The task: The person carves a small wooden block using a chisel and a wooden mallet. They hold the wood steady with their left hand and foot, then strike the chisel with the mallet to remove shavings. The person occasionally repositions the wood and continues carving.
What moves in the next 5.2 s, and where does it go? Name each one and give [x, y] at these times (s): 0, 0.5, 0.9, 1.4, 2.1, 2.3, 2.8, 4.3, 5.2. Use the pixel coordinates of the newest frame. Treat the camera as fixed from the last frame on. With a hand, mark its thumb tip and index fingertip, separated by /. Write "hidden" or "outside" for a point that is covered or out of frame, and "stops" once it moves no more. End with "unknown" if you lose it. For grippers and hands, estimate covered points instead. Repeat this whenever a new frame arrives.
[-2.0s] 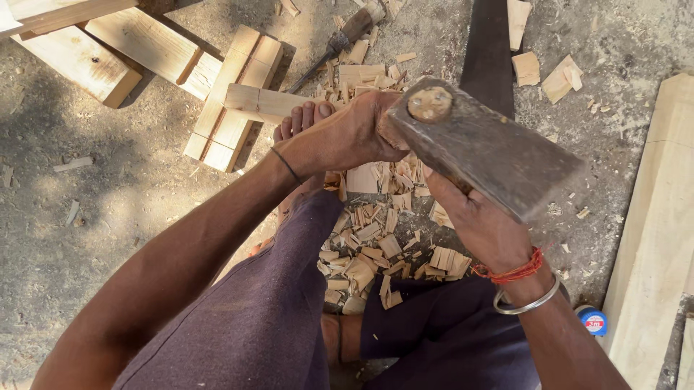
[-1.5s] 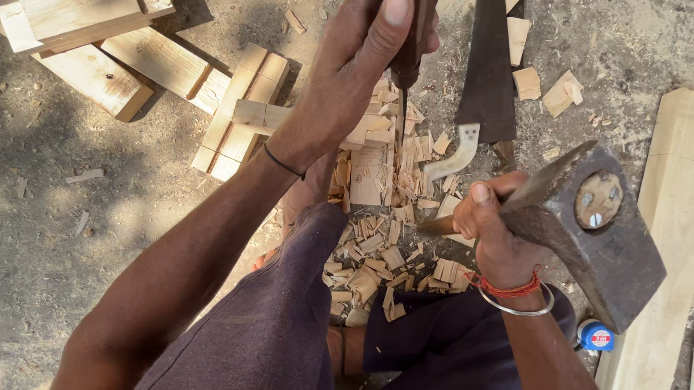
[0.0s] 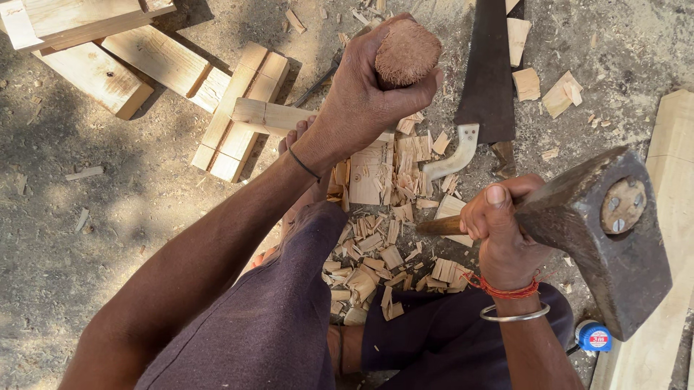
adze-style hammer with wooden handle: [553, 222] [552, 219] [600, 165] [627, 100] [494, 96] [503, 127] [485, 120] [557, 216] [557, 216]
wide chisel with brown wooden handle: [404, 65] [400, 66] [420, 61] [423, 73] [409, 83] [409, 91] [402, 93] [430, 103] [502, 147]
small wooden block with tenon: [306, 122] [306, 122] [306, 122] [306, 122] [306, 122] [306, 122] [306, 122] [306, 122] [316, 137]
left hand: [437, 86]/[428, 59] [433, 86]/[421, 50] [449, 88]/[438, 29] [447, 103]/[434, 37] [438, 111]/[437, 67] [432, 114]/[429, 80] [439, 109]/[432, 67] [460, 143]/[460, 109] [356, 153]/[352, 120]
right hand: [497, 188]/[498, 196] [496, 191]/[498, 197] [600, 123]/[573, 172] [558, 74]/[571, 146] [470, 115]/[487, 141] [467, 137]/[483, 161] [444, 133]/[455, 128] [410, 157]/[415, 153] [487, 145]/[464, 151]

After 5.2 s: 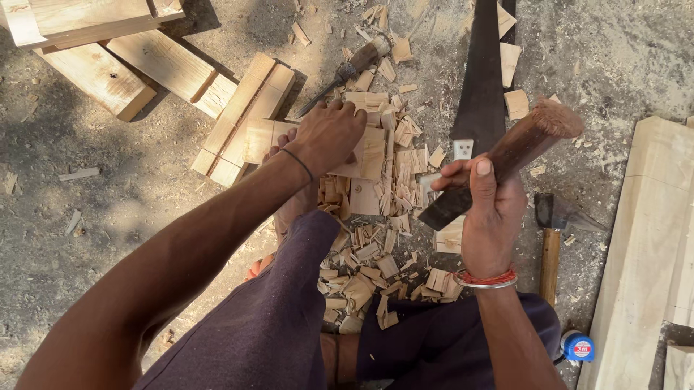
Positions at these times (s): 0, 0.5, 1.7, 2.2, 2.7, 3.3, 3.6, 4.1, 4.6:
wide chisel with brown wooden handle: [499, 165] [471, 129] [395, 124] [416, 186] [416, 195] [422, 181] [461, 128] [421, 107] [411, 135]
small wooden block with tenon: [317, 147] [316, 154] [305, 150] [308, 158] [319, 154] [310, 154] [307, 158] [308, 160] [311, 162]
wooden block with lengthwise groove: [243, 119] [243, 119] [243, 119] [252, 115] [252, 130] [266, 131] stops
left hand: [354, 164]/[352, 132] [354, 161]/[348, 130] [345, 159]/[343, 136] [267, 119]/[248, 88] [240, 160]/[236, 119] [338, 156]/[325, 138] [338, 150]/[325, 156] [348, 159]/[338, 142] [345, 164]/[338, 145]
right hand: [485, 162]/[463, 167] [477, 89]/[481, 81] [370, 125]/[381, 110] [365, 163]/[375, 138] [377, 167]/[391, 143] [371, 164]/[379, 136] [453, 96]/[466, 72] [453, 52]/[441, 46] [428, 94]/[416, 106]

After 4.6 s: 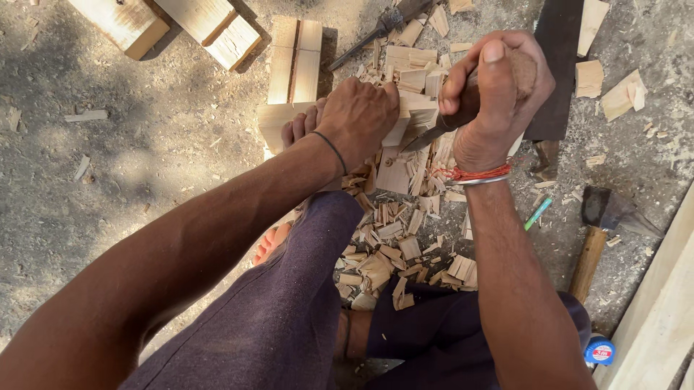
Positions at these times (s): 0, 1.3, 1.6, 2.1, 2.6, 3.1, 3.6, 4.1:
wide chisel with brown wooden handle: [468, 106] [513, 97] [516, 88] [523, 56] [521, 69] [577, 60] [479, 55] [526, 112]
small wooden block with tenon: [338, 125] [353, 128] [339, 120] [340, 118] [339, 119] [341, 122] [336, 121] [343, 121]
left hand: [375, 130]/[370, 107] [380, 132]/[375, 121] [374, 135]/[365, 112] [371, 130]/[368, 107] [373, 138]/[367, 114] [372, 120]/[370, 115] [375, 135]/[363, 112] [383, 148]/[367, 113]
right hand: [502, 56]/[479, 70] [567, 38]/[536, 55] [597, 34]/[555, 44] outside outside/[569, 14] outside/[587, 32] outside/[519, 24] [610, 69]/[559, 75]

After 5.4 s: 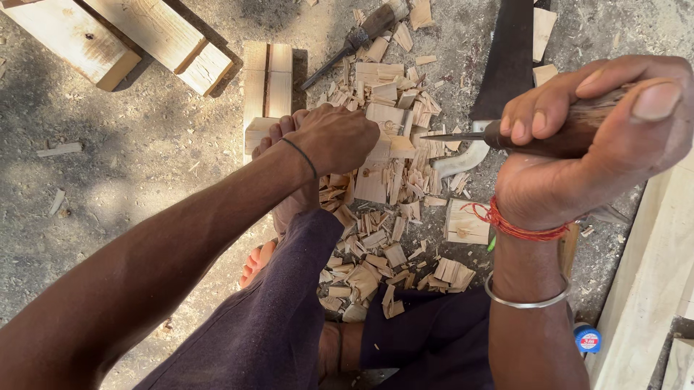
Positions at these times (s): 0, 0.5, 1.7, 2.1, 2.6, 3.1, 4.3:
wide chisel with brown wooden handle: [526, 130] [476, 135] [465, 139] [462, 136] [468, 136] [470, 140] [483, 149]
left hand: [352, 137]/[344, 152] [364, 151]/[346, 146] [350, 150]/[349, 146] [350, 148]/[348, 148] [352, 147]/[351, 141] stops
right hand: [651, 98]/[576, 98] [531, 112]/[500, 113] [552, 110]/[509, 117] [552, 116]/[512, 129] [541, 105]/[501, 118] [554, 130]/[512, 134] [571, 132]/[526, 128]

